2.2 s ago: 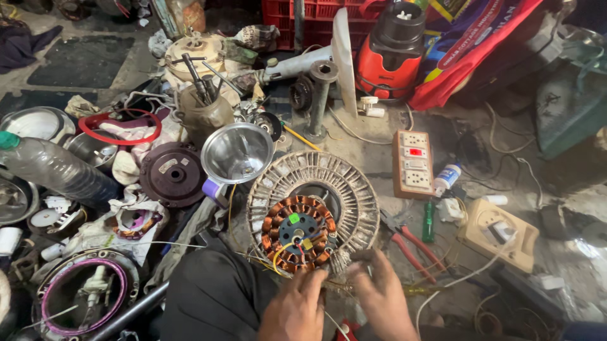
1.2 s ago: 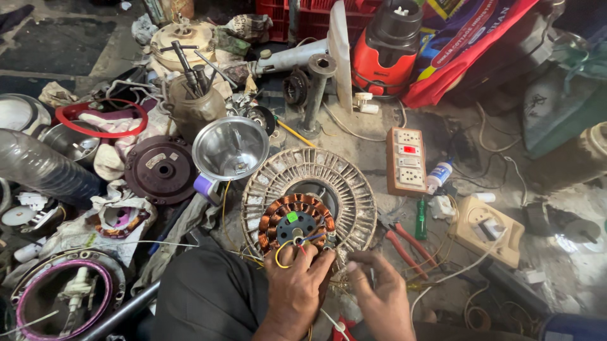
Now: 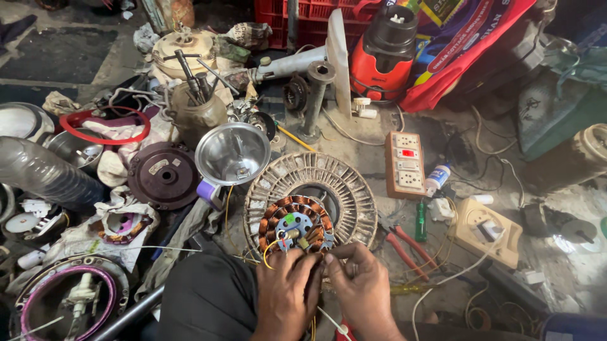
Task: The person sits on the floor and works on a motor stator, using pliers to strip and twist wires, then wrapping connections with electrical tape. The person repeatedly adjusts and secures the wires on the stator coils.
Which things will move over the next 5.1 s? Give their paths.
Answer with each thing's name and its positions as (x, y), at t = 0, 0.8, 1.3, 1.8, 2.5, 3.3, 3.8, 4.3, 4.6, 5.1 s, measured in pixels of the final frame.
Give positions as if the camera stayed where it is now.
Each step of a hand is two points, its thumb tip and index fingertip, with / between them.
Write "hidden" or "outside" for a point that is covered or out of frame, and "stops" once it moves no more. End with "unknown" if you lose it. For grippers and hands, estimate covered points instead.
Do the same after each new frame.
small piece of sandpaper: hidden hidden hidden hidden hidden (378, 279) (373, 280) (383, 263) (376, 252) (353, 249)
left hand: (319, 274)/(315, 253) (323, 268)/(319, 254) (331, 265)/(330, 254) (315, 263)/(335, 234) (323, 261)/(330, 239) (322, 255)/(319, 244) (323, 252)/(322, 228) (334, 245)/(335, 233) (340, 251)/(340, 234) (325, 247)/(334, 229)
right hand: (330, 261)/(335, 262) (350, 254)/(348, 242) (346, 258)/(342, 256) (345, 263)/(344, 259) (340, 252)/(343, 251) (376, 291)/(378, 285) (370, 292)/(370, 287) (379, 272)/(383, 251) (372, 260)/(376, 237) (351, 242)/(352, 242)

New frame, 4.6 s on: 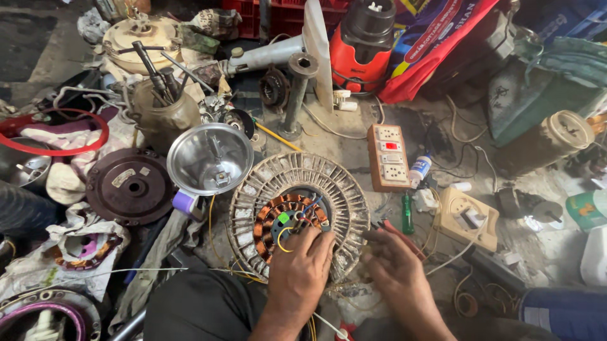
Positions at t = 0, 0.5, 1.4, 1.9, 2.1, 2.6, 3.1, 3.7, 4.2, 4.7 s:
small piece of sandpaper: (366, 248) (342, 247) (348, 240) (358, 249) (348, 239) (344, 248) (363, 250) (351, 249) (360, 249) (405, 242)
left hand: (331, 251)/(331, 234) (315, 248)/(322, 229) (331, 255)/(331, 234) (325, 253)/(329, 236) (325, 256)/(328, 235) (322, 251)/(326, 235) (321, 250)/(325, 236) (321, 250)/(324, 234) (323, 251)/(325, 235) (326, 248)/(326, 242)
right hand: (363, 257)/(364, 232) (340, 240)/(340, 239) (348, 241)/(347, 221) (364, 246)/(357, 234) (347, 242)/(342, 215) (350, 244)/(345, 233) (368, 241)/(364, 239) (358, 241)/(355, 239) (364, 240)/(360, 237) (410, 238)/(402, 227)

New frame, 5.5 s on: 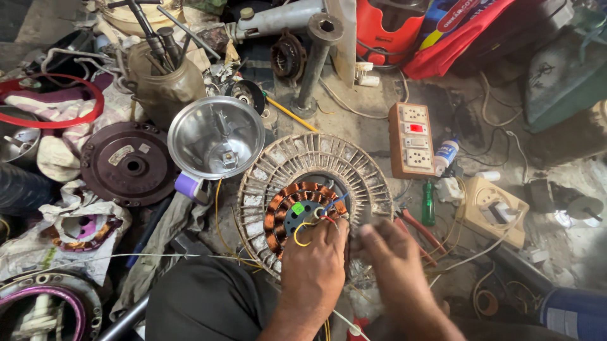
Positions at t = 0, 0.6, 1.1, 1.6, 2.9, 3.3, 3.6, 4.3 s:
small piece of sandpaper: (362, 220) (361, 216) (356, 215) (404, 235) (410, 232) (365, 234) (382, 235) (361, 233)
left hand: (339, 238)/(338, 234) (341, 236)/(339, 229) (338, 240)/(339, 227) (335, 243)/(339, 220) (340, 240)/(341, 223) stops
right hand: (369, 226)/(361, 231) (365, 227)/(357, 232) (359, 230)/(353, 228) (415, 241)/(399, 229) (410, 219)/(407, 217) (370, 222)/(372, 207) (387, 223)/(384, 221) (363, 224)/(361, 219)

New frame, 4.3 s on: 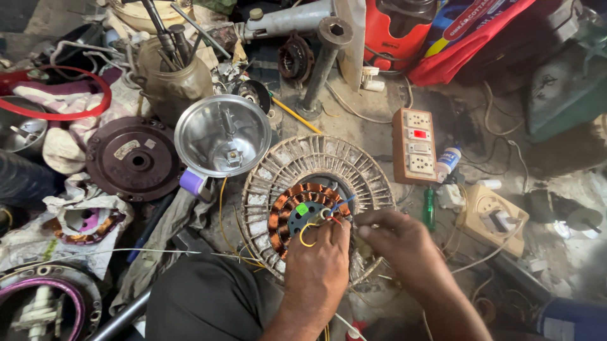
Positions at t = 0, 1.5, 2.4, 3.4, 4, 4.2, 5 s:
small piece of sandpaper: (361, 237) (361, 220) (367, 244) (379, 233) (411, 232) (365, 238) (361, 219)
right hand: (364, 228)/(361, 223) (365, 238)/(361, 235) (378, 250)/(376, 240) (383, 227)/(388, 210) (414, 225)/(414, 209) (369, 233)/(366, 219) (360, 232)/(352, 233)

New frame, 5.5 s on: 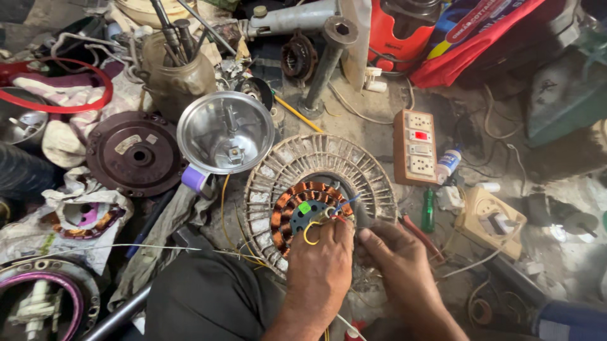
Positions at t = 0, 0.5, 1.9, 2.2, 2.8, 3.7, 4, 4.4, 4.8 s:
copper-wound motor stator with lead wires: (311, 221) (311, 220) (310, 219) (306, 220) (300, 216) (306, 218) stops
small piece of sandpaper: (362, 220) (414, 241) (451, 250) (413, 247) (332, 242) (378, 274) (356, 259) (399, 263) (373, 262)
left hand: (343, 240)/(341, 229) (341, 239)/(340, 229) (345, 239)/(345, 224) (295, 269)/(303, 245) (311, 273)/(314, 245) (344, 259)/(350, 241) (342, 262)/(350, 243) (355, 255)/(351, 245) (345, 259)/(354, 238)
right hand: (370, 235)/(363, 234) (432, 243)/(413, 233) (462, 247)/(466, 230) (427, 262)/(413, 258) (333, 243)/(337, 238) (386, 268)/(383, 261) (362, 255)/(360, 242) (402, 253)/(400, 247) (377, 254)/(377, 232)

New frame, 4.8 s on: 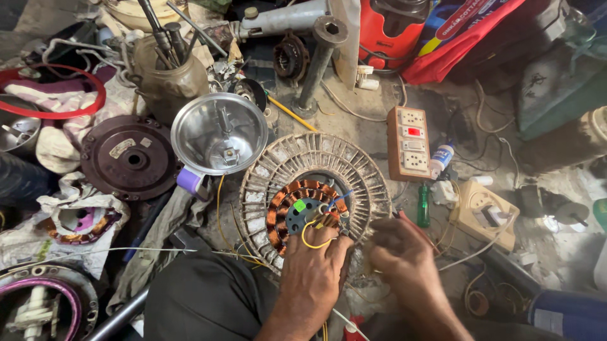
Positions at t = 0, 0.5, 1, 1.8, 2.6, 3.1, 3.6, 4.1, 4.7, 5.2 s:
small piece of sandpaper: (370, 258) (360, 253) (352, 246) (398, 245) (348, 236) (349, 232) (365, 230) (390, 248) (352, 254) (349, 246)
left hand: (342, 256)/(350, 234) (344, 251)/(347, 237) (347, 256)/(344, 240) (350, 251)/(345, 244) (343, 246)/(338, 241) (342, 244)/(337, 241) (344, 243)/(340, 241) (345, 243)/(340, 241) (345, 248)/(342, 239) (341, 254)/(342, 234)
right hand: (374, 250)/(374, 228) (365, 248)/(363, 230) (359, 251)/(359, 239) (398, 240)/(398, 235) (351, 247)/(347, 242) (350, 244)/(349, 240) (366, 242)/(364, 235) (395, 248)/(391, 233) (359, 256)/(359, 246) (355, 248)/(353, 236)

